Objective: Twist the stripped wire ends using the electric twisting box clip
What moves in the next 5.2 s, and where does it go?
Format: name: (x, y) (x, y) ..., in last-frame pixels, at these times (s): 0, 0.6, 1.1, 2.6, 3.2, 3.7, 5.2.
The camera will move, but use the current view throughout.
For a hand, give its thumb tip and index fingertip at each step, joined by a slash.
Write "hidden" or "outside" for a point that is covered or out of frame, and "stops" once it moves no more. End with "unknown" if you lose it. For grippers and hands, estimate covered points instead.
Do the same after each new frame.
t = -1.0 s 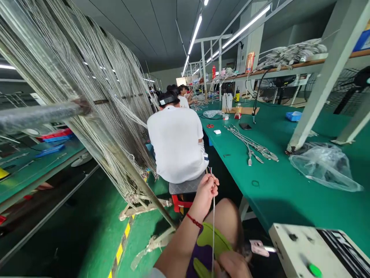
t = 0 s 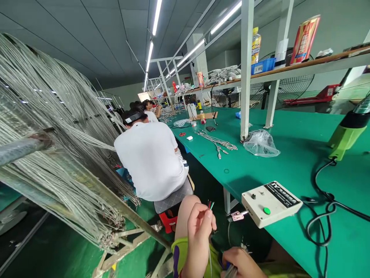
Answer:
grey cable with stripped wire ends: (210, 214) (216, 216) (229, 236) (219, 220) (219, 220) (221, 221) (223, 224)
left hand: (208, 209)/(210, 216) (217, 214)/(215, 215) (237, 234)/(232, 239) (224, 218)/(223, 225) (223, 219)/(222, 220) (226, 221)/(224, 220) (224, 222)/(224, 227)
right hand: (221, 276)/(227, 274) outside/(207, 260) (240, 237)/(237, 239) (242, 215)/(233, 212) (239, 207)/(233, 209) (240, 207)/(232, 206) (235, 229)/(230, 236)

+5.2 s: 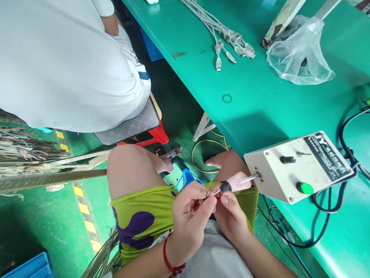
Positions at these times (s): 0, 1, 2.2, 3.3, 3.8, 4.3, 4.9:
grey cable with stripped wire ends: (207, 197) (203, 246) (205, 229) (209, 217) (207, 213) (213, 222) (225, 234)
left hand: (210, 197)/(209, 203) (212, 243)/(207, 255) (210, 224)/(211, 229) (217, 218)/(217, 219) (215, 213)/(214, 216) (217, 222)/(217, 222) (224, 231)/(229, 237)
right hand: (222, 195)/(210, 199) (225, 246)/(210, 253) (219, 222)/(215, 223) (221, 207)/(218, 213) (220, 198)/(220, 204) (242, 236)/(230, 240) (227, 224)/(224, 229)

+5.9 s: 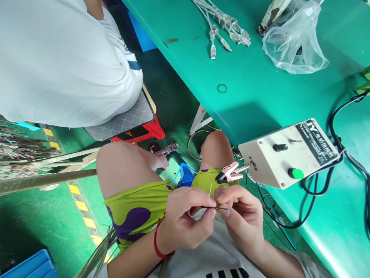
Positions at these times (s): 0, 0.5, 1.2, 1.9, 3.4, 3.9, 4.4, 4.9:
grey cable with stripped wire ends: (210, 206) (209, 204) (197, 188) (202, 184) hidden hidden (211, 209) (218, 220)
left hand: (212, 207)/(216, 209) (216, 205)/(214, 204) (208, 186)/(206, 186) (211, 184)/(208, 183) unknown
right hand: (218, 204)/(220, 201) (221, 203)/(220, 202) (247, 167)/(223, 159) (248, 166)/(226, 166) unknown

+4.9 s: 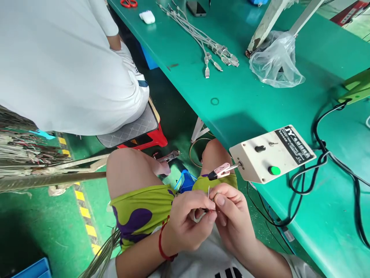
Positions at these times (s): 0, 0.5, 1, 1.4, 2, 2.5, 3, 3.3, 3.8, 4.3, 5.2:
grey cable with stripped wire ends: (208, 207) (209, 208) (194, 188) (194, 184) (198, 183) (196, 180) (182, 187) (192, 201) (200, 205) (202, 207) (199, 197)
left hand: (215, 215)/(213, 209) (216, 213)/(215, 216) (203, 187)/(201, 188) (203, 181)/(202, 183) (207, 180)/(205, 182) (205, 180)/(205, 181) (188, 187)/(186, 186) (200, 202)/(200, 200) (212, 205)/(207, 204) (213, 203)/(210, 206) (207, 200)/(206, 197)
right hand: (217, 195)/(212, 202) (212, 193)/(209, 201) (228, 170)/(212, 155) (233, 167)/(213, 165) (231, 167)/(212, 165) (222, 176)/(205, 170) (212, 195)/(203, 197) (206, 203)/(206, 197) (214, 198)/(212, 200) (214, 198)/(213, 200) (227, 186)/(212, 196)

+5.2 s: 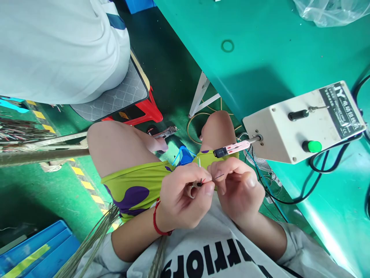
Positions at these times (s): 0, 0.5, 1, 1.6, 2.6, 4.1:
grey cable with stripped wire ends: (202, 182) (192, 163) (197, 160) (199, 162) (199, 194) (198, 163)
left hand: (213, 185)/(212, 182) (203, 161)/(203, 163) (211, 158)/(207, 159) (212, 161)/(207, 161) (211, 198)/(212, 194) (210, 163)/(206, 160)
right hand: (244, 169)/(219, 180) (249, 143)/(226, 145) (244, 143)/(224, 142) (236, 150)/(215, 136) (222, 194)/(213, 188) (254, 135)/(221, 143)

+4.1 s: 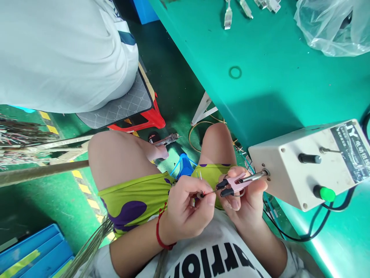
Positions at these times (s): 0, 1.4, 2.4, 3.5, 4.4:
grey cable with stripped wire ends: (201, 195) (186, 205) (227, 247) (197, 202) (202, 194)
left hand: (214, 196)/(210, 194) (198, 209)/(196, 202) (235, 271)/(233, 259) (206, 196)/(208, 200) (214, 191)/(215, 194)

